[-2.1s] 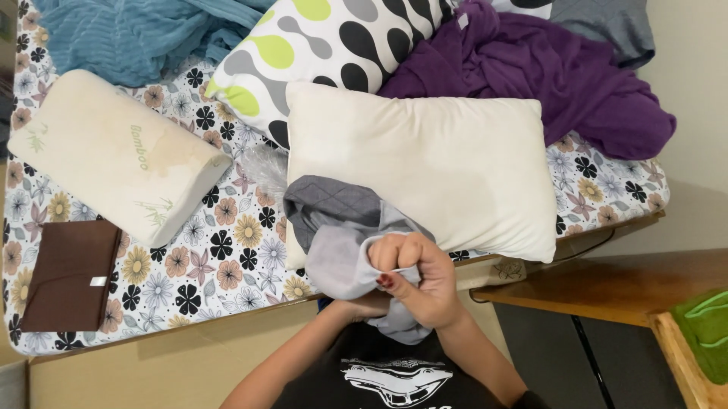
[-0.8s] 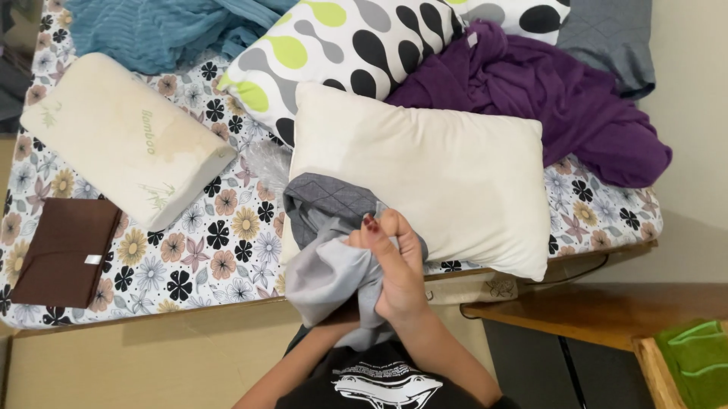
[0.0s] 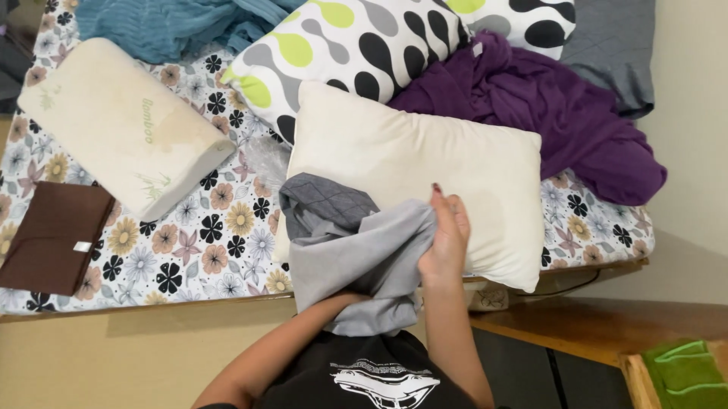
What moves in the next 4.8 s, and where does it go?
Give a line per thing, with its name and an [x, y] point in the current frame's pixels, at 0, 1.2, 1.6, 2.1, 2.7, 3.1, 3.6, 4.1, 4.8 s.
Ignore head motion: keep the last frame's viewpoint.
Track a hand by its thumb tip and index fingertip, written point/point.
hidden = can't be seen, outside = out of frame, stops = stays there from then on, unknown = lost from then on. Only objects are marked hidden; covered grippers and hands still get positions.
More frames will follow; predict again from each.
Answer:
grey pillowcase: [358, 256] [393, 236] [384, 235] [388, 235] [394, 232] [394, 239] [390, 240] stops
left hand: [375, 299]/[381, 288] [359, 217]/[353, 191] [358, 223]/[347, 200] [377, 237]/[368, 215] [393, 253]/[385, 238] [375, 232]/[372, 235] [369, 230]/[369, 243] [357, 235]/[352, 238] [324, 240]/[327, 239]
right hand: [437, 195]/[443, 208] [374, 229]/[384, 202] [365, 221]/[362, 202] [384, 230]/[380, 230] [409, 243]/[401, 238] [389, 240]/[381, 236] [389, 236]/[374, 231] [381, 242]/[373, 241] [364, 241]/[366, 213]

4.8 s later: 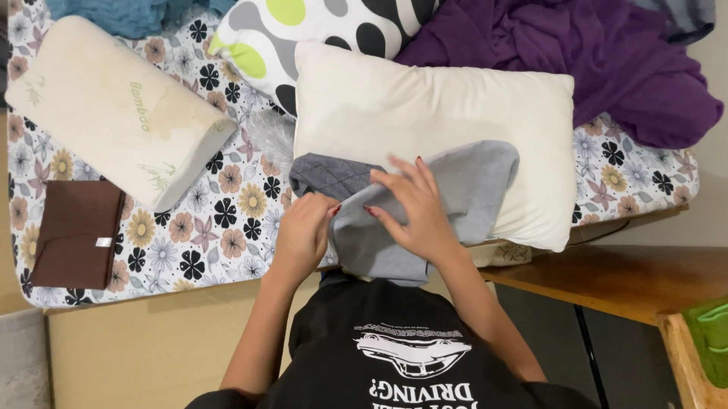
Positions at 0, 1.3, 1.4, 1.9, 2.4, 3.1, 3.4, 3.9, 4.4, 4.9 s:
grey pillowcase: [398, 207] [392, 298] [402, 254] [374, 192] [362, 187] [351, 181] [340, 178] [338, 180] [343, 177] [394, 205]
left hand: [329, 210]/[333, 209] [130, 187]/[157, 200] [176, 109]/[197, 121] [361, 142]/[360, 133] [401, 183]/[412, 191] [396, 189]/[397, 191] [384, 186]/[387, 195] [379, 188]/[388, 193] [389, 190]/[394, 183] [308, 127]/[275, 109]

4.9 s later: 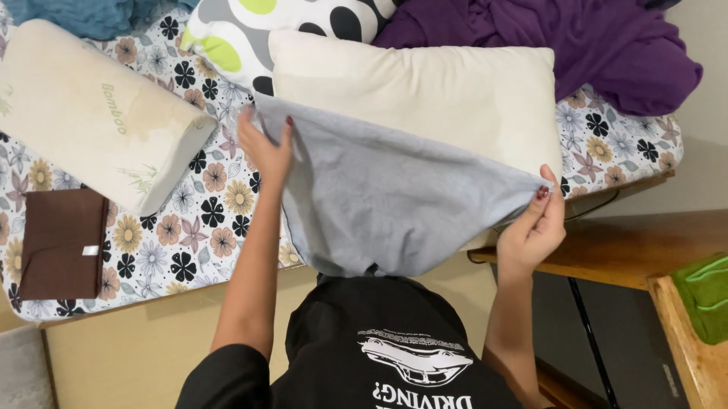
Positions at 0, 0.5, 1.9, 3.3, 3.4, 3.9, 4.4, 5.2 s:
grey pillowcase: [381, 199] [400, 205] [367, 218] [384, 228] [377, 227] [367, 237] outside [368, 14]
left hand: [290, 124]/[254, 108] [304, 142]/[296, 122] [293, 154]/[298, 129] [360, 237]/[353, 195] [341, 236]/[334, 200] [265, 227]/[265, 225] outside outside
right hand: [542, 190]/[545, 168] [581, 203]/[579, 192] [461, 190]/[469, 169] [478, 180]/[471, 181] [474, 184]/[471, 182] [469, 198]/[463, 202] outside [604, 16]/outside

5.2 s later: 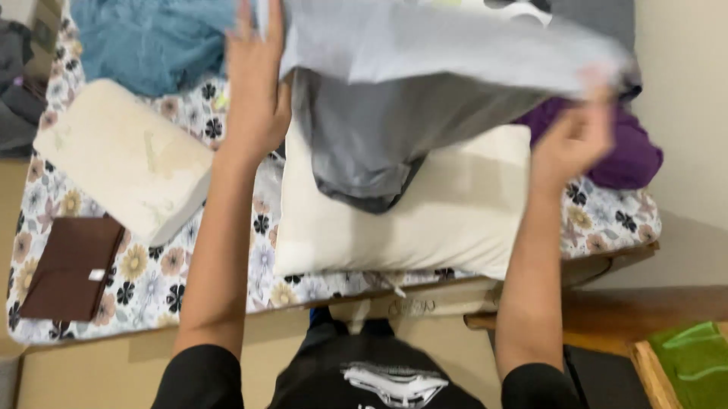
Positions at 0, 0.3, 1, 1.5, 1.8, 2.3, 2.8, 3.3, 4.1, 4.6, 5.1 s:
grey pillowcase: [392, 97] [474, 96] [453, 159] [409, 230] [409, 228] [410, 227] [406, 223] [407, 210] [396, 206] [397, 185] [373, 227]
left hand: [287, 75]/[270, 5] [301, 156]/[333, 97] [285, 166]/[265, 129] [293, 310]/[303, 309] [327, 289]/[332, 268] [444, 178]/[456, 174] [384, 144]/[378, 139] [309, 124]/[310, 125] [282, 148]/[282, 144] [260, 126]/[247, 115] [219, 151]/[211, 139]
right hand: [579, 107]/[590, 75] [562, 203]/[561, 201] [625, 230]/[630, 190] [452, 368]/[451, 372] [457, 312]/[460, 310] [492, 210]/[486, 186] [499, 209]/[503, 198] [515, 177]/[527, 151] [483, 172]/[489, 168] [570, 92]/[575, 94] [636, 94]/[649, 104]

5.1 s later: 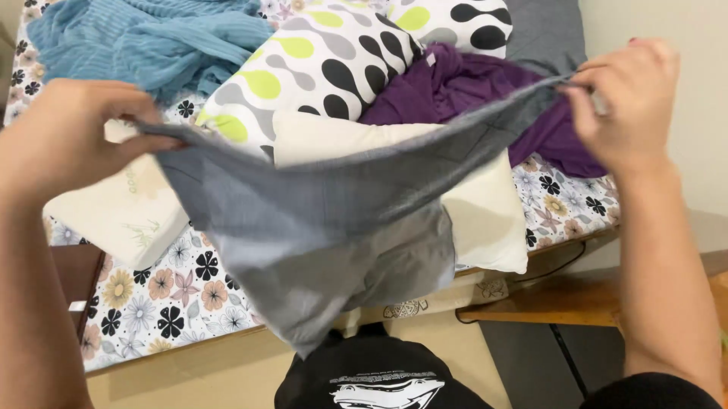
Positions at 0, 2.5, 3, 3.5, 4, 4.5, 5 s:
grey pillowcase: [341, 222] [346, 59] [345, 260] [332, 152] outside [311, 165] [316, 217]
left hand: [171, 154]/[162, 142] outside/[19, 38] [160, 405]/[161, 401] [135, 94]/[124, 99] outside [114, 289]/[121, 286] [112, 349]/[111, 351]
right hand: [573, 80]/[584, 88] outside/[592, 0] [555, 322]/[551, 320] [487, 65]/[493, 67] outside [521, 222]/[516, 220] [538, 300]/[529, 291]

